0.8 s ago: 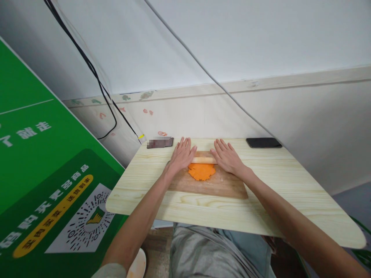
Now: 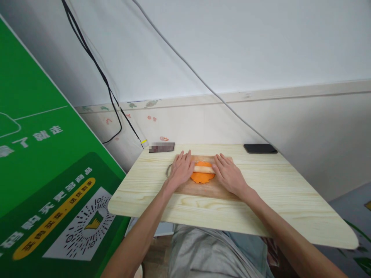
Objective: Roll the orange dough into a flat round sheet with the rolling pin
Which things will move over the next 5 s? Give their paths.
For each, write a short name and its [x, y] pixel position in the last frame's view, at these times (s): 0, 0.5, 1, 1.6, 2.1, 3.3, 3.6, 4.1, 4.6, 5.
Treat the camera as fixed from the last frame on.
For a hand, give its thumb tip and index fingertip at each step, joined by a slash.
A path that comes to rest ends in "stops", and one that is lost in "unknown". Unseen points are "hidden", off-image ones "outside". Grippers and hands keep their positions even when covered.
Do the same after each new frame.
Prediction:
wooden rolling pin: [204, 169] [204, 167] [203, 161] [203, 169] [204, 172] [208, 155] [212, 153] stops
left hand: [193, 161]/[190, 151] [193, 158]/[191, 149] [190, 150]/[191, 144] [194, 163]/[195, 158] [194, 166]/[194, 159] [188, 146]/[188, 143] [194, 166]/[193, 150] [194, 178]/[198, 162] stops
right hand: [213, 165]/[214, 155] [213, 160]/[212, 155] [211, 151]/[211, 148] [212, 165]/[211, 157] [212, 170]/[211, 159] [213, 159]/[212, 157] [216, 155]/[215, 154] stops

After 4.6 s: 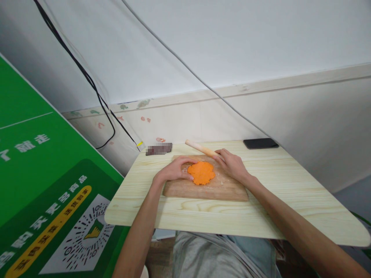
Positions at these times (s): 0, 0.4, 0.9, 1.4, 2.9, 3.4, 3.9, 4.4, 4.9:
left hand: [194, 179]/[197, 163] [195, 177]/[197, 163] [197, 182]/[200, 163] [198, 184]/[200, 165] [204, 185]/[207, 161] [204, 184]/[205, 162] [204, 184]/[205, 162] [209, 186]/[211, 164] [207, 182]/[209, 163]

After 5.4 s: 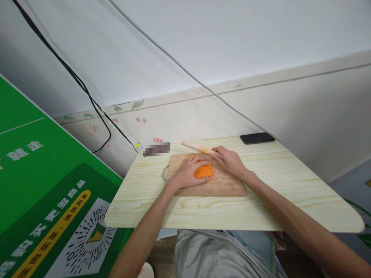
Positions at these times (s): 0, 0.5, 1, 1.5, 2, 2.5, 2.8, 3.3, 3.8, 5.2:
left hand: [209, 178]/[211, 163] [209, 177]/[212, 173] [209, 176]/[212, 172] [211, 172]/[211, 162] [209, 171]/[211, 164] [207, 167]/[211, 162] [206, 167]/[210, 164] [207, 166]/[211, 165] [209, 171]/[210, 164] [204, 162]/[207, 159]

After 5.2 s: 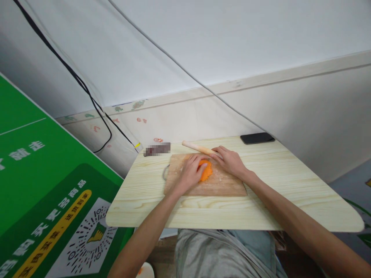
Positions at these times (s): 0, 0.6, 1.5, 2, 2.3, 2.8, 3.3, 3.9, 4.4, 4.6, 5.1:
orange dough: [203, 170] [199, 171] [200, 170] [196, 172] stops
left hand: [205, 162]/[207, 159] [182, 156]/[184, 157] [187, 168]/[189, 166] [185, 167]/[189, 166] [185, 168]/[190, 164] [183, 169]/[191, 165] [182, 169]/[189, 169] [181, 169]/[189, 165] [182, 174]/[193, 167] [180, 174]/[191, 165] [179, 176]/[190, 170]
right hand: [211, 154]/[211, 152] [211, 155]/[210, 153] [210, 157]/[210, 154] [198, 168]/[196, 169] [195, 168]/[195, 167] [193, 169]/[194, 165] stops

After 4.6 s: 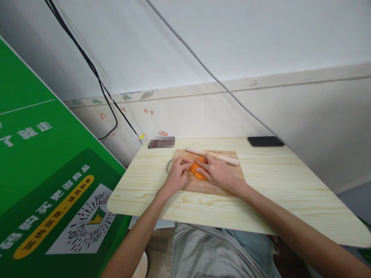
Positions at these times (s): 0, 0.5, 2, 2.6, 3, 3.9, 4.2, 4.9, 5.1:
left hand: [184, 169]/[196, 162] [182, 171]/[194, 167] [187, 180]/[196, 169] [189, 180]/[196, 168] [190, 173]/[194, 165] [194, 172]/[195, 167] [193, 170]/[195, 166] stops
right hand: [197, 168]/[197, 164] [197, 168]/[197, 164] [198, 170]/[197, 167] [198, 173]/[196, 171] [202, 172]/[197, 169] [199, 174]/[198, 172] [198, 173]/[197, 171] [198, 174]/[199, 176] [198, 172]/[198, 175]

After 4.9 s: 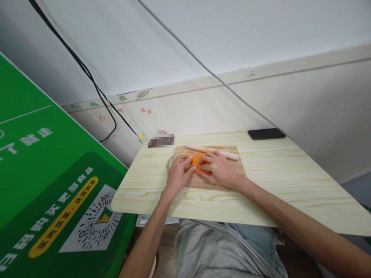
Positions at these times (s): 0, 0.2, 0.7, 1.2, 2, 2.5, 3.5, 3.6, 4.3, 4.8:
orange dough: [199, 162] [199, 162] [203, 163] [204, 163] [205, 163] stops
left hand: [193, 166]/[193, 160] [193, 166]/[195, 161] [192, 165]/[194, 156] [205, 176]/[205, 151] [209, 175]/[209, 152] [210, 172]/[208, 154] [211, 173]/[208, 153] [212, 173]/[208, 152] [213, 171]/[210, 155] [214, 171]/[212, 157]
right hand: [198, 170]/[199, 172] [198, 169]/[198, 172] [210, 153]/[205, 151] [217, 150]/[213, 147] [218, 154]/[209, 151] [215, 156]/[207, 154] [218, 156]/[209, 153] [218, 156]/[210, 154] [217, 157]/[207, 155] [221, 157]/[211, 154]

